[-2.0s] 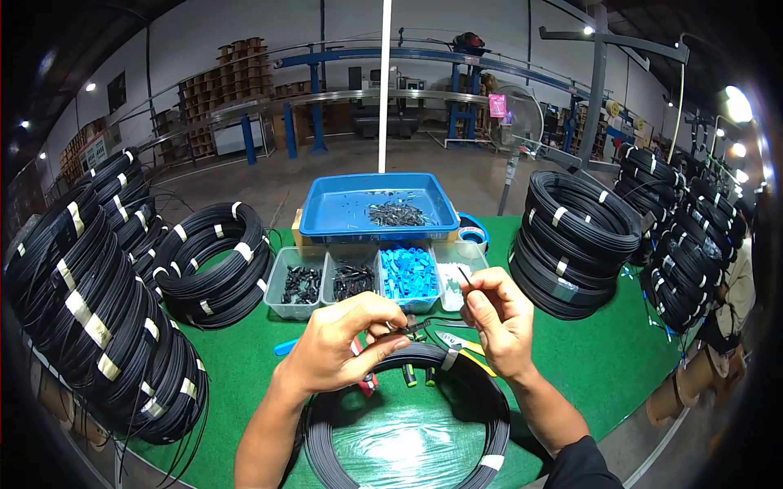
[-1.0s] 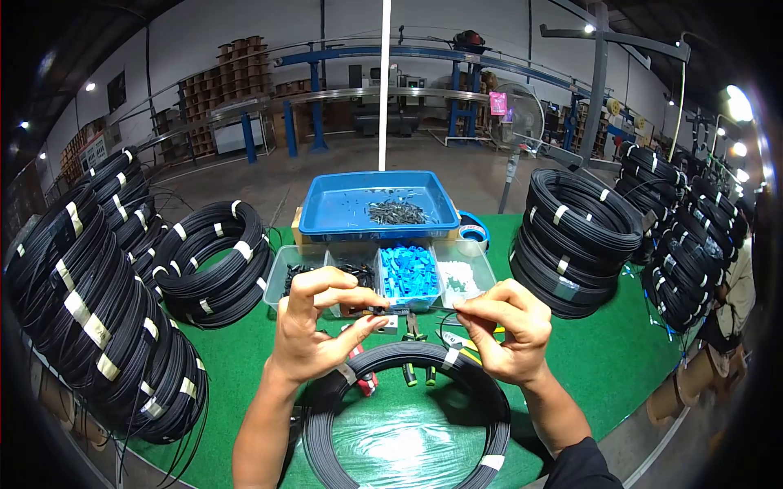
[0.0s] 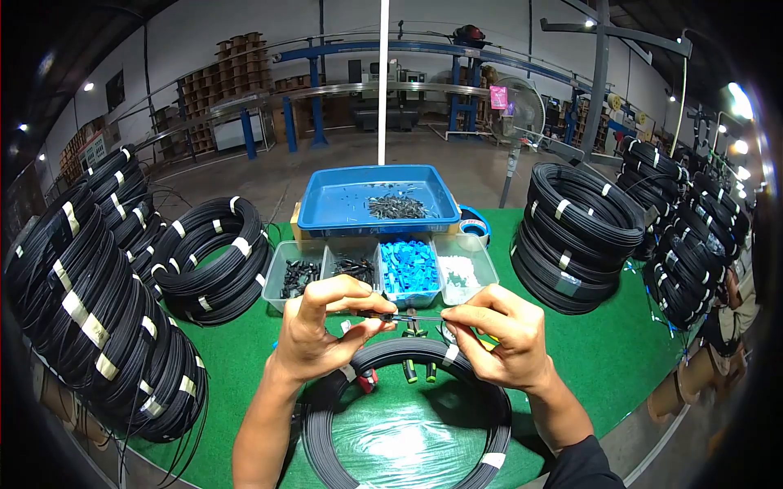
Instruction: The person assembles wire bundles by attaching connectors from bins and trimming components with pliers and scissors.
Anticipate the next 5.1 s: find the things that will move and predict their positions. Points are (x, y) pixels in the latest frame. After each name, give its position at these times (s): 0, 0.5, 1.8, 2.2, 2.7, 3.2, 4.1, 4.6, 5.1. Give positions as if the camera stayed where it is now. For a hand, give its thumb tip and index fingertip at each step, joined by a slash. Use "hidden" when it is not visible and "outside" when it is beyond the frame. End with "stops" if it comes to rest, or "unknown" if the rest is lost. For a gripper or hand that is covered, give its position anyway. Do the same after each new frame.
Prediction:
black connector body: (383, 317) (391, 320) (406, 322) (397, 320) (389, 329) (389, 322) (411, 347) (424, 336) (429, 349)
black cable end: (434, 318) (431, 321) (429, 322) (427, 323) (427, 326) (434, 318) (448, 347) (446, 336) (449, 350)
left hand: (378, 318)/(364, 290) (385, 325)/(382, 308) (403, 332)/(409, 313) (405, 330)/(404, 305) (405, 333)/(347, 314) (403, 327)/(338, 311) (418, 347)/(361, 318) (411, 349)/(420, 334) (418, 343)/(418, 346)
right hand: (453, 328)/(449, 311) (450, 331)/(446, 314) (453, 341)/(431, 313) (451, 345)/(430, 314) (452, 340)/(432, 317) (458, 328)/(455, 306) (435, 354)/(443, 341) (450, 346)/(451, 332) (441, 363)/(449, 352)

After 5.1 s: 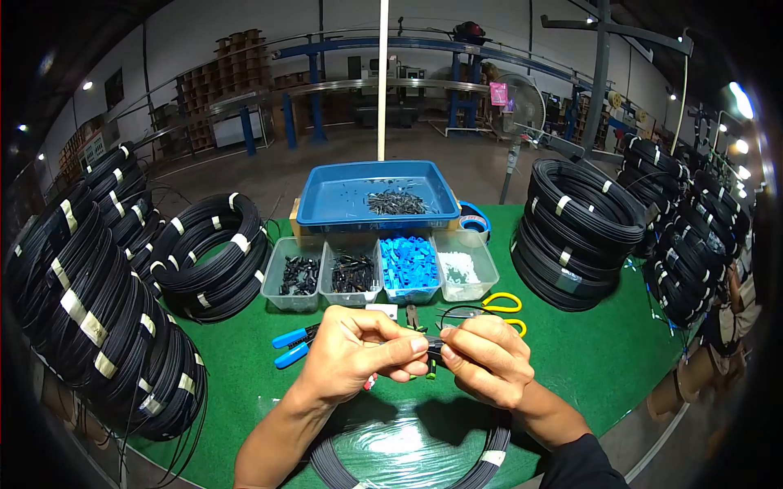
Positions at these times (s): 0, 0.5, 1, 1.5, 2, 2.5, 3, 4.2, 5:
left hand: (418, 340)/(417, 343) (422, 357)/(424, 346) (415, 353)/(424, 343) (413, 355)/(418, 352) (414, 352)/(413, 351) (414, 348)/(415, 346) (425, 368)/(433, 355) (426, 377)/(429, 361) (411, 363)/(417, 353)
right hand: (441, 360)/(449, 348) (460, 343)/(454, 335) (450, 346)/(449, 345) (440, 352)/(446, 346) (443, 352)/(447, 348) (443, 343)/(447, 337) (448, 345)/(450, 339) (450, 349)/(449, 346) (445, 360)/(448, 356)

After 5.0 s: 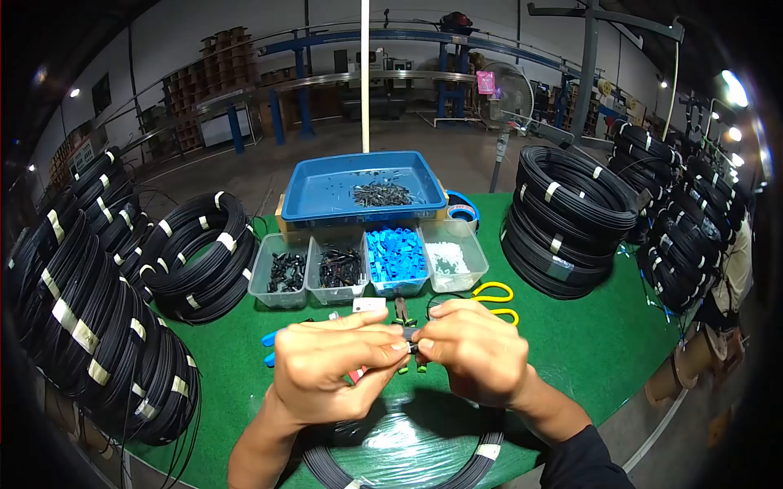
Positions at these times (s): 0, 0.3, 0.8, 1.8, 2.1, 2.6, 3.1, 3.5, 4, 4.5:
black connector body: (410, 344) (420, 345) (419, 344) (416, 340) (400, 315) (397, 310) (395, 318) (387, 314) (386, 326) (387, 325)
black cable end: (429, 345) (436, 345) (436, 344) (438, 338) (432, 311) (429, 309) (424, 318) (412, 321) (412, 333) (414, 333)
left hand: (394, 359)/(399, 348) (405, 369)/(406, 356) (406, 361)/(411, 349) (390, 353)/(403, 341) (384, 324)/(369, 256) (377, 313)/(335, 231) (377, 317)/(351, 242) (371, 310)/(354, 239) (364, 323)/(355, 248) (368, 323)/(357, 246)
right hand: (430, 355)/(432, 351) (426, 344)/(429, 339) (430, 354)/(435, 349) (431, 340)/(432, 329) (438, 314)/(433, 299) (435, 311)/(434, 287) (433, 329)/(413, 301) (427, 340)/(394, 307) (419, 350)/(391, 325) (419, 347)/(396, 320)

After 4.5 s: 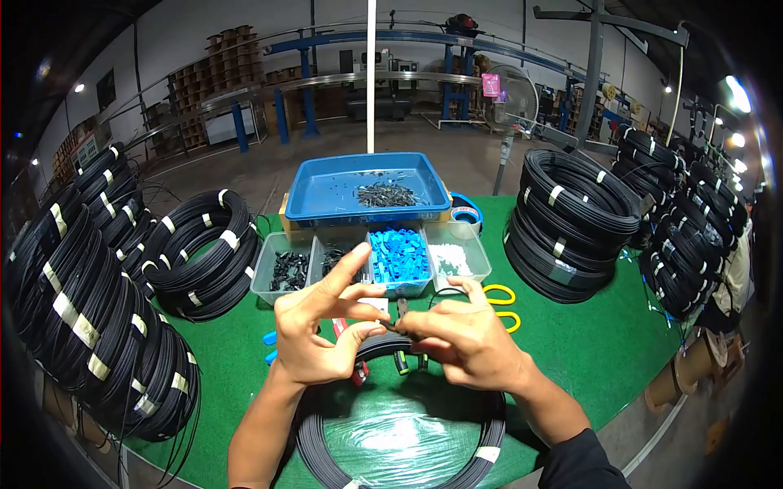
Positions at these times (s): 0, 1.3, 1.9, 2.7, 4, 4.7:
black connector body: (390, 325) (439, 266) (439, 264) (423, 257) (407, 293) (397, 298)
black cable end: (417, 334) (460, 266) (458, 264) (444, 257) (435, 291) (425, 296)
blue connector housing: hidden hidden hidden (373, 241) (366, 298) (364, 304)
left hand: (371, 323)/(362, 246) (413, 259)/(417, 245) (412, 249)/(422, 238) (370, 250)/(373, 220) (361, 308)/(329, 257) (360, 308)/(340, 257)
right hand: (421, 348)/(399, 320) (464, 268)/(465, 263) (458, 264)/(459, 261) (444, 261)/(447, 253) (436, 300)/(436, 285) (427, 304)/(427, 289)

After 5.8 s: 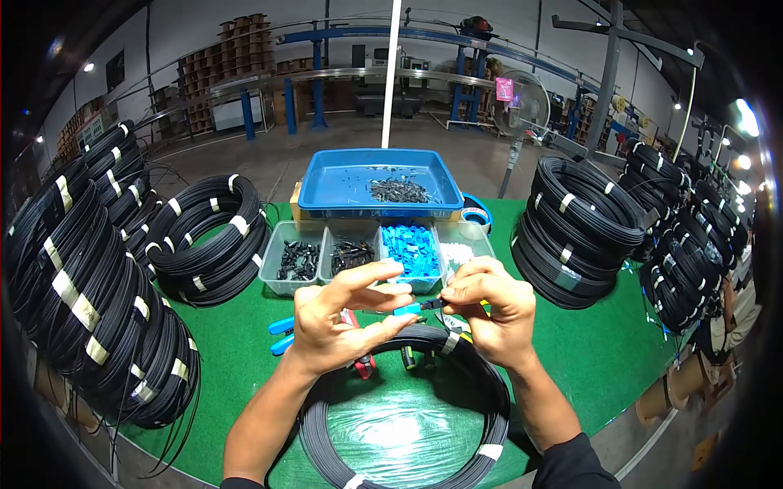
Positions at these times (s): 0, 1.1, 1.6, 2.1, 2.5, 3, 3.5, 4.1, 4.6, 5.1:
black connector body: (427, 306) (420, 310) (423, 307) (427, 306) (493, 252) (510, 253) (507, 250) stops
black cable end: (449, 302) (440, 308) (446, 305) (449, 303) (509, 256) (522, 258) (518, 254) stops
blue connector housing: (406, 311) (396, 313) (402, 310) (405, 309) (479, 249) (500, 248) (497, 246) (493, 245) stops
left hand: (407, 317)/(393, 263) (398, 320)/(397, 261) (396, 313)/(381, 231) (400, 318)/(377, 235) (423, 278)/(430, 260) (465, 267)/(470, 262) (460, 256)/(470, 257) (460, 260)/(469, 261) (465, 264)/(468, 261) (466, 257)/(471, 254)
right hand: (447, 306)/(446, 296) (445, 313)/(441, 307) (446, 310)/(451, 301) (444, 313)/(449, 299) (510, 258)/(509, 253) (525, 258)/(526, 258) (523, 255)/(522, 256) (518, 256)/(518, 254) stops

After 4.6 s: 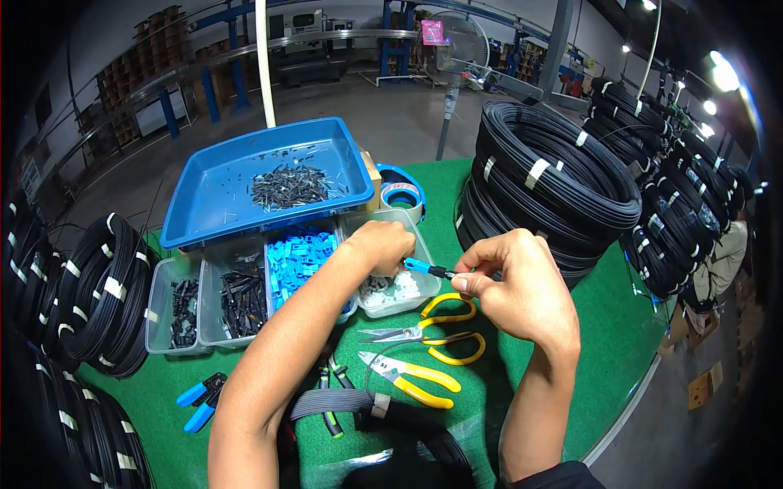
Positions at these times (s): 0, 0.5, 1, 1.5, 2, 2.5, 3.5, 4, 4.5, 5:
black connector body: (437, 271) (433, 273) (300, 419) (271, 463) (275, 474) (279, 473) (287, 467) (284, 467) (285, 466) (282, 454)
black cable end: (456, 276) (456, 280) (342, 421) (307, 469) (315, 472) (316, 473) (319, 465) (310, 475) (314, 472) (322, 445)
blue connector housing: (417, 265) (413, 266) (259, 416) (238, 457) (240, 465) (245, 467) (262, 468) (260, 467) (261, 467) (257, 454)
small white dust cap: hidden hidden (208, 375) (172, 462) (212, 459) (222, 461) (237, 465) (242, 457) (241, 461) (232, 455)
left hand: (393, 270)/(397, 264) (391, 263)/(398, 257) (198, 384)/(202, 362) (169, 467)/(154, 445) (206, 466)/(197, 452) (220, 466)/(206, 456) (219, 450)/(202, 428) (213, 436)/(206, 417) (217, 439)/(216, 434) (257, 468)/(219, 425)
right hand: (462, 279)/(462, 274) (463, 283)/(462, 275) (338, 432)/(337, 408) (308, 476)/(307, 468) (322, 481)/(321, 474) (319, 478)/(317, 476) (322, 470)/(313, 466) (311, 474)/(300, 476) (313, 467)/(302, 473) (320, 450)/(306, 444)

